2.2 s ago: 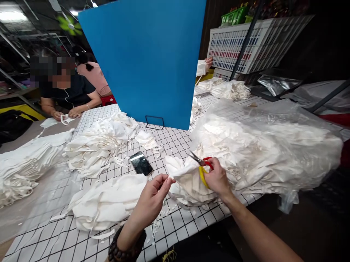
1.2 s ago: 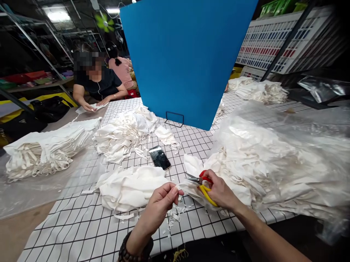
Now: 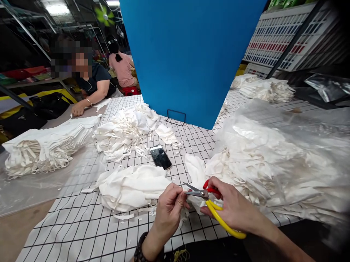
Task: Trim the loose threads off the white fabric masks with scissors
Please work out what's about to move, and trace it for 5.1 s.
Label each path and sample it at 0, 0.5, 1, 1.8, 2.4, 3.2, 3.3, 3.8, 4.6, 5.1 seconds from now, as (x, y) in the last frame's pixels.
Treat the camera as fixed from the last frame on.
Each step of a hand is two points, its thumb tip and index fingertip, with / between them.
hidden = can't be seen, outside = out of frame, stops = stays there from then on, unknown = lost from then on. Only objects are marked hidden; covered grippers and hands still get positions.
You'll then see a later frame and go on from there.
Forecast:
red and yellow scissors: (211, 202) (208, 203) (209, 206) (232, 187) (210, 188) (212, 192) (210, 194) (208, 191) (207, 190) (211, 209)
white fabric mask: (194, 203) (194, 206) (194, 207) (187, 197) (180, 194) (178, 185) (172, 189) (167, 197) (167, 196) (166, 194)
left hand: (185, 193)/(190, 197) (185, 197)/(191, 201) (187, 198)/(192, 207) (152, 185)/(156, 186) (192, 202)/(194, 222) (172, 185)/(182, 184) (179, 188)/(187, 185) (192, 200)/(198, 210) (185, 197)/(192, 201) (188, 201)/(194, 208)
right hand: (203, 210)/(211, 196) (202, 208)/(208, 198) (205, 207)/(216, 204) (218, 193)/(226, 187) (205, 192)/(210, 187) (200, 197)/(207, 188) (197, 200)/(204, 189) (195, 194)/(200, 185) (196, 197)/(204, 189) (205, 218)/(209, 203)

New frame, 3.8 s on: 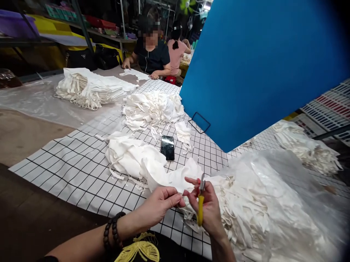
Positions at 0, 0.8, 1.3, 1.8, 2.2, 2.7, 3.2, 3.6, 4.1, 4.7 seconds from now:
red and yellow scissors: (201, 198) (200, 198) (194, 215) (193, 215) (194, 216) (233, 215) (213, 203) (258, 238) (209, 188) (193, 175)
white fabric mask: (167, 179) (165, 179) (163, 178) (162, 178) (163, 178) (155, 166) (134, 162) stops
white fabric mask: hidden hidden hidden hidden hidden (206, 199) (206, 199) (214, 198) (213, 196) (201, 188)
left hand: (186, 195)/(186, 207) (179, 189)/(182, 197) (179, 195)/(181, 204) (181, 196)/(183, 206) (181, 197)/(184, 207) (134, 139)/(133, 142) (183, 187)/(182, 181) (202, 184)/(199, 187) (194, 190)/(189, 196) (182, 190)/(180, 198)
right hand: (189, 194)/(196, 189) (188, 196)/(196, 195) (184, 218)/(194, 209) (186, 217)/(196, 211) (187, 218)/(197, 212) (218, 210)/(229, 212) (206, 198)/(213, 199) (239, 219)/(240, 219) (209, 189)/(214, 183) (184, 179)/(189, 176)

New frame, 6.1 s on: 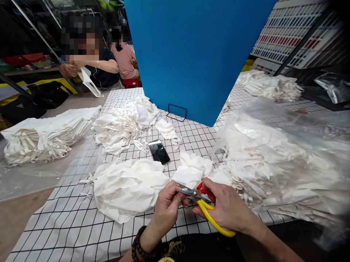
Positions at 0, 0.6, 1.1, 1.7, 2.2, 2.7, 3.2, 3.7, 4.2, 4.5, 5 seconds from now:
red and yellow scissors: (205, 201) (220, 188) (188, 173) (203, 162) (190, 179) (193, 179) (186, 192) (184, 189) (201, 202) (198, 204) (199, 207)
white fabric mask: (189, 178) (188, 181) (159, 178) (161, 187) (147, 184) (146, 187) (145, 196) (138, 192) (142, 190) stops
left hand: (184, 191)/(187, 202) (175, 187)/(179, 194) (132, 187)/(136, 190) (129, 192)/(126, 203) (133, 189)/(126, 187) (180, 190)/(187, 198) (179, 199)/(182, 203) (170, 197)/(176, 199) (176, 197)/(180, 204) (177, 200)/(181, 208) (179, 201)/(184, 209)
right hand: (201, 206)/(207, 197) (205, 192)/(215, 186) (188, 178)/(192, 170) (193, 166)/(200, 164) (188, 183)/(191, 176) (181, 186)/(189, 181) (179, 196)/(184, 184) (174, 194)/(182, 183) (196, 214)/(202, 198) (190, 219)/(198, 200) (193, 212)/(204, 203)

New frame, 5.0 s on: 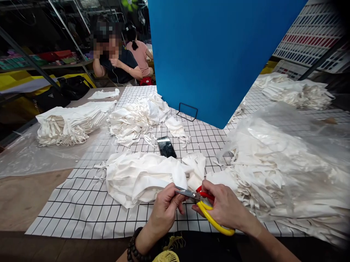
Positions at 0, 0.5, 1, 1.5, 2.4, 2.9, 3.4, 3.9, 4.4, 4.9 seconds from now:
red and yellow scissors: (202, 202) (201, 201) (221, 191) (213, 180) (209, 186) (212, 202) (200, 214) (197, 199) (196, 183) (210, 179)
white fabric mask: (150, 178) (151, 178) (146, 172) (145, 169) stops
white fabric mask: hidden (199, 174) (199, 174) (202, 178) (197, 176) (198, 176) (199, 179) (197, 177) (194, 178) (208, 176)
left hand: (183, 194)/(187, 201) (180, 190)/(182, 198) (127, 157)/(123, 158) (208, 206)/(210, 213) (193, 190)/(193, 196) (194, 184)/(188, 194) (187, 203)/(181, 200) (186, 191)/(182, 198) (187, 185)/(186, 193) (192, 183)/(195, 192)
right hand: (195, 207)/(208, 200) (194, 207)/(207, 198) (215, 192)/(220, 189) (202, 184)/(212, 182) (206, 188)/(211, 185) (203, 204)/(210, 198) (193, 214)/(199, 209) (191, 199)/(197, 197) (188, 182)/(196, 176) (199, 177)/(204, 176)

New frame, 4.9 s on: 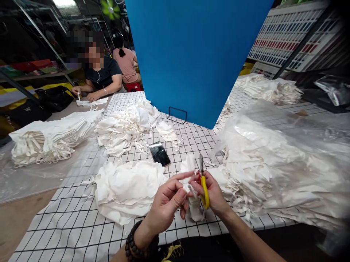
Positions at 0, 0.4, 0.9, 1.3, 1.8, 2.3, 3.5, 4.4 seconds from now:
red and yellow scissors: (203, 182) (216, 204) (211, 205) (211, 206) (208, 204) (209, 209) (208, 200) (199, 196)
white fabric mask: (191, 189) (191, 189) (191, 190) (191, 188) (190, 188) (169, 189) (163, 185) (163, 183)
left hand: (185, 190)/(189, 199) (189, 189)/(192, 194) (191, 193)/(195, 199) (190, 193)/(195, 201) (188, 193)/(191, 199) (144, 186)/(139, 183) (177, 195)/(181, 198) (174, 194)/(178, 201)
right hand: (192, 182)/(198, 179) (207, 216)/(215, 199) (203, 213)/(210, 199) (205, 209)/(215, 204) (202, 211)/(215, 204) (203, 213)/(206, 204) (193, 203)/(200, 197) (188, 205)/(198, 195)

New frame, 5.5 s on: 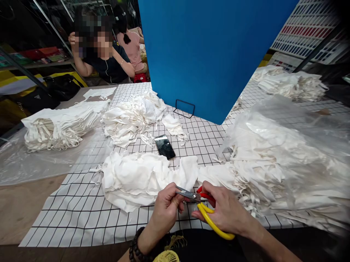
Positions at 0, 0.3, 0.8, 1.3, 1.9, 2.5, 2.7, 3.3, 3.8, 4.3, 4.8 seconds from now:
red and yellow scissors: (203, 205) (203, 204) (230, 187) (213, 185) (199, 187) (194, 184) (202, 192) (204, 210) (199, 193) (214, 207) (209, 207)
white fabric mask: (170, 176) (171, 176) (152, 175) (140, 177) stops
white fabric mask: hidden (215, 176) (214, 179) (205, 178) (191, 172) (188, 173) (191, 176) (194, 183) stops
left hand: (184, 192)/(187, 203) (185, 191)/(188, 202) (127, 166)/(122, 166) (203, 184)/(207, 181) (173, 173)/(178, 168) (176, 175)/(183, 171) (179, 187)/(185, 186) (186, 194)/(189, 197) (190, 198)/(195, 204) (191, 193)/(196, 200) (191, 196)/(195, 205)
right hand: (194, 214)/(204, 201) (195, 212)/(209, 203) (226, 189)/(231, 184) (209, 185)/(213, 179) (192, 185)/(196, 178) (191, 187)/(193, 180) (199, 191)/(200, 187) (200, 208)/(199, 202) (191, 196)/(197, 188) (206, 215)/(215, 201) (201, 214)/(210, 202)

